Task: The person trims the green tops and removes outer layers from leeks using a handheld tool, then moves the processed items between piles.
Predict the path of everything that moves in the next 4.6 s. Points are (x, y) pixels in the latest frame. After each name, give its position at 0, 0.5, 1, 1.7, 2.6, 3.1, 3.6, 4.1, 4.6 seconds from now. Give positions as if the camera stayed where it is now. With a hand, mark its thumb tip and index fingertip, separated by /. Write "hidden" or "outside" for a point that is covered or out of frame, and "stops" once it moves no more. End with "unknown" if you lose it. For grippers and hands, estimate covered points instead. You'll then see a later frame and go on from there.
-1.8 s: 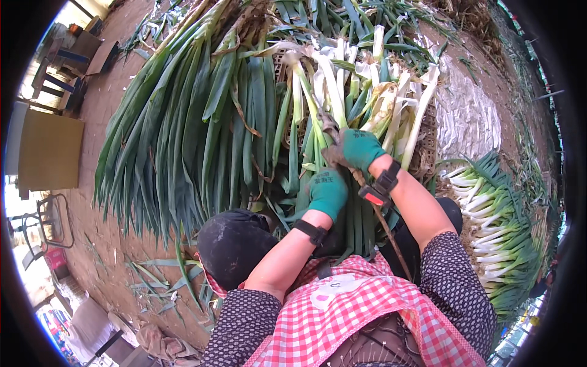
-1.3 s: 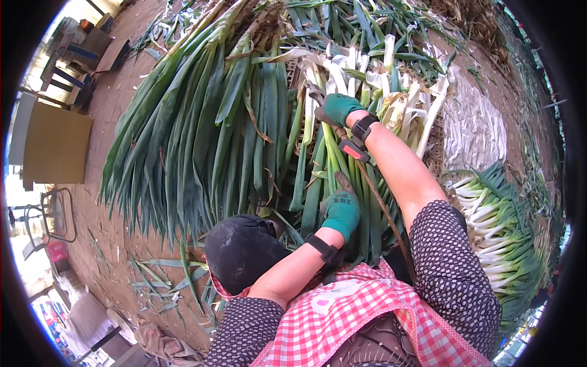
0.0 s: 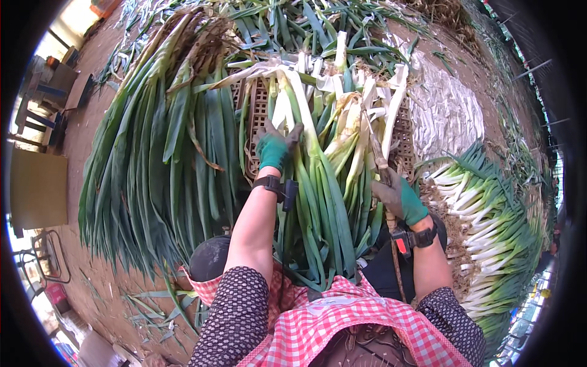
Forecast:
air nozzle tool with hose: (383, 172) (398, 170) (388, 162) (353, 148) (351, 163) (349, 201) (348, 227) (350, 232) (354, 217)
single leek: (313, 147) (354, 139) (330, 146) (330, 146) (330, 146) (330, 146) (330, 146) (330, 146) hidden
bunch of peeled leeks: (307, 167) (349, 163) (322, 165) stops
bunch of unpeeled leeks: (138, 142) (138, 142) (138, 142) (142, 142) (186, 146) (205, 150) (205, 177) stops
single leek: hidden hidden hidden hidden hidden (245, 109) (239, 157) (254, 161) (285, 170)
left hand: (296, 126)/(261, 121) (357, 131)/(335, 123) (202, 68)/(201, 66) (106, 123)/(95, 121) (193, 126)/(179, 125) (181, 124)/(166, 123) (236, 174)/(216, 149) (254, 179)/(236, 161) (302, 173)/(298, 173)
right hand: (369, 181)/(371, 172) (384, 181)/(386, 176) (378, 177)/(380, 172) (343, 163)/(342, 153) (334, 171)/(335, 166) (339, 216)/(341, 209) (342, 241)/(346, 229) (345, 249)/(350, 236) (349, 229)/(347, 225)

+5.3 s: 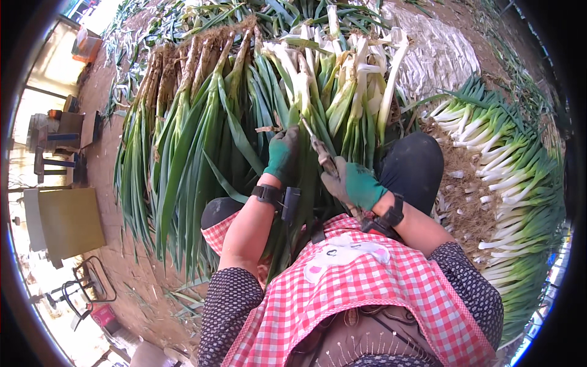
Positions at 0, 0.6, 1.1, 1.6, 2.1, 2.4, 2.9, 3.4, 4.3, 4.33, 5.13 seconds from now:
air nozzle tool with hose: (326, 161) (318, 109) (335, 139) (329, 87) (350, 121) (343, 132) (324, 165) (303, 120) (306, 96) (305, 95) (314, 161)
single leek: (295, 142) (302, 138) (312, 136) (320, 132) (307, 125) (307, 125) (307, 125) hidden hidden hidden hidden
single leek: (211, 106) (211, 106) (211, 106) (211, 106) (211, 106) (219, 109) (293, 138) (290, 141) (295, 142) (294, 141) (280, 143)
left hand: (292, 128)/(297, 129) (294, 126)/(299, 130) (307, 141)/(309, 129) (310, 136)/(314, 132) (217, 105)/(192, 96) (222, 111)/(216, 114) (296, 132)/(294, 135) (278, 131)/(285, 137) (288, 147)/(287, 140) (289, 147)/(289, 140) (273, 131)/(276, 135)
right hand: (324, 172)/(336, 167) (305, 112)/(318, 112) (328, 142)/(339, 143) (317, 85)/(328, 94) (336, 126)/(345, 125) (337, 138)/(344, 137) (324, 177)/(332, 171) (296, 128)/(306, 132) (294, 100)/(304, 108) (295, 98)/(305, 106) (311, 167)/(316, 161)

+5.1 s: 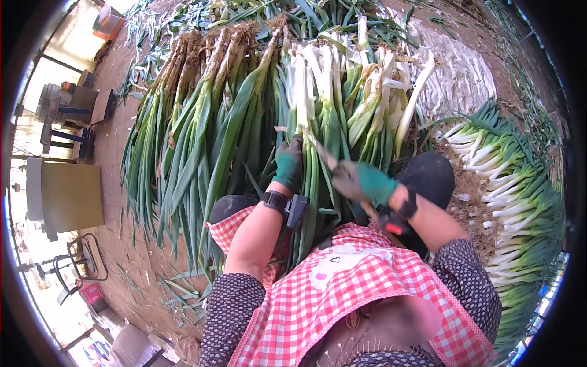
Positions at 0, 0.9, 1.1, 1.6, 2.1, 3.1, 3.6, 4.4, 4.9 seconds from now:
air nozzle tool with hose: (336, 169) (373, 166) (369, 163) (376, 151) (348, 149) (355, 111) (361, 72) (385, 140) (397, 129)
single leek: (307, 147) (355, 132) (355, 132) (355, 132) (355, 132) (355, 132) (355, 132) hidden hidden
single leek: (240, 110) (251, 101) (264, 100) (271, 100) (319, 116) (321, 114) (330, 112) (357, 106) (360, 103)
single leek: hidden hidden hidden hidden (298, 79) (298, 79) (298, 79) (298, 79) (285, 87)
left hand: (297, 133)/(299, 137) (253, 113)/(241, 107) (268, 105)/(256, 97) (272, 111)/(277, 101) (301, 124)/(303, 120) (308, 123)/(315, 125) (315, 125)/(321, 123) (350, 82)/(355, 94) (298, 110)/(271, 106)
right hand: (333, 173)/(336, 169) (368, 173)/(376, 173) (364, 172)/(372, 170) (366, 159)/(367, 162) (343, 157)/(351, 158) (345, 114)/(355, 121) (348, 72)/(351, 76) (371, 121)/(371, 125) (387, 136)/(394, 129)

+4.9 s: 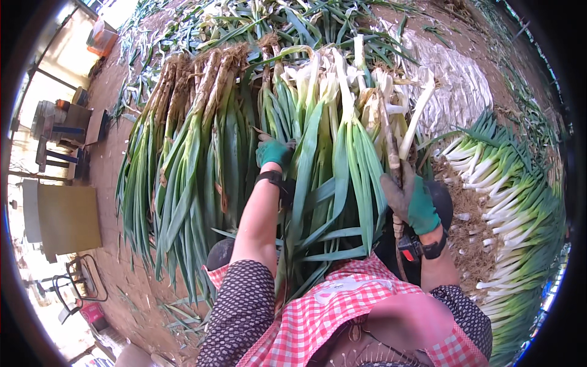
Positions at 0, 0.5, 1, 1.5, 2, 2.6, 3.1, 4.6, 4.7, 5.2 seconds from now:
air nozzle tool with hose: (394, 165) (348, 166) (308, 171) (276, 119) (286, 133) (303, 180) (293, 155) (401, 111) (400, 110) (352, 125)
single leek: (272, 119) (272, 139) (267, 162) (260, 160) (257, 156) (262, 161) (258, 158) (385, 118) (381, 115) (375, 138)
single leek: hidden hidden hidden (274, 105) (274, 105) (274, 105) (274, 105) (274, 105) (274, 105) (284, 113)
left hand: (287, 140)/(259, 137) (253, 139)/(267, 139) (251, 157)/(268, 159) (250, 162)/(266, 165) (242, 157)/(258, 161) (249, 154)/(262, 158) (239, 152)/(256, 157) (293, 127)/(295, 124) (275, 121)/(269, 119) (286, 136)/(278, 137)
right hand: (384, 175)/(390, 164) (340, 186)/(345, 180) (301, 182)/(311, 189) (265, 120)/(277, 126) (282, 151)/(292, 144) (294, 193)/(308, 200) (286, 170)/(300, 178) (392, 104)/(375, 106) (386, 112)/(381, 113) (341, 143)/(348, 131)

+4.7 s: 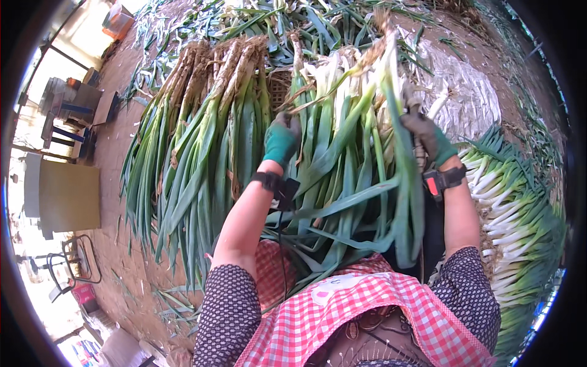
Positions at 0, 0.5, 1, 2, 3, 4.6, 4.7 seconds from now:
air nozzle tool with hose: (414, 117) (369, 126) (365, 136) (297, 179) (279, 136) (269, 95) (268, 98)
single leek: (396, 119) (388, 142) (388, 142) (388, 142) (388, 142) hidden hidden
single leek: (297, 101) (302, 110) (294, 111) (259, 153) (253, 146) (258, 150) (257, 150)
left hand: (293, 116)/(287, 114) (301, 133)/(292, 133) (296, 129)/(293, 120) (257, 147)/(263, 152) (238, 144)/(260, 147) (262, 146)/(273, 151) (263, 146)/(273, 151)
right hand: (401, 117)/(395, 118) (358, 141)/(365, 132) (352, 146)/(357, 142) (293, 200)/(304, 189) (272, 148)/(284, 144) (259, 101)/(271, 97) (259, 102)/(273, 99)

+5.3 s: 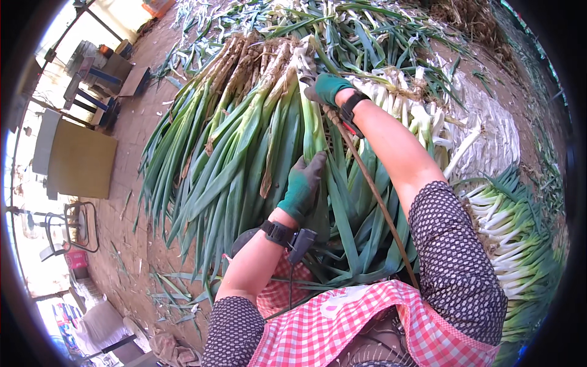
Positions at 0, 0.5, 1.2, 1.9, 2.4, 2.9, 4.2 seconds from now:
air nozzle tool with hose: (314, 89) (343, 146) (418, 185) (393, 183) (375, 216) (372, 169) (376, 144)
single leek: (316, 149) (318, 151) (344, 141) stops
single leek: (243, 128) (243, 128) (248, 119) (333, 151) (350, 183) (349, 177) (351, 179)
left hand: (321, 149)/(321, 151) (305, 146)/(317, 154) (255, 121)/(227, 107) (342, 141)/(320, 146) (341, 175)/(327, 160) (341, 167)/(327, 156) (341, 180)/(354, 172)
right hand: (307, 90)/(314, 88) (334, 148)/(342, 162) (410, 193)/(403, 196) (383, 191)/(381, 202) (368, 231)/(377, 227) (366, 175)/(371, 189) (364, 151)/(373, 157)

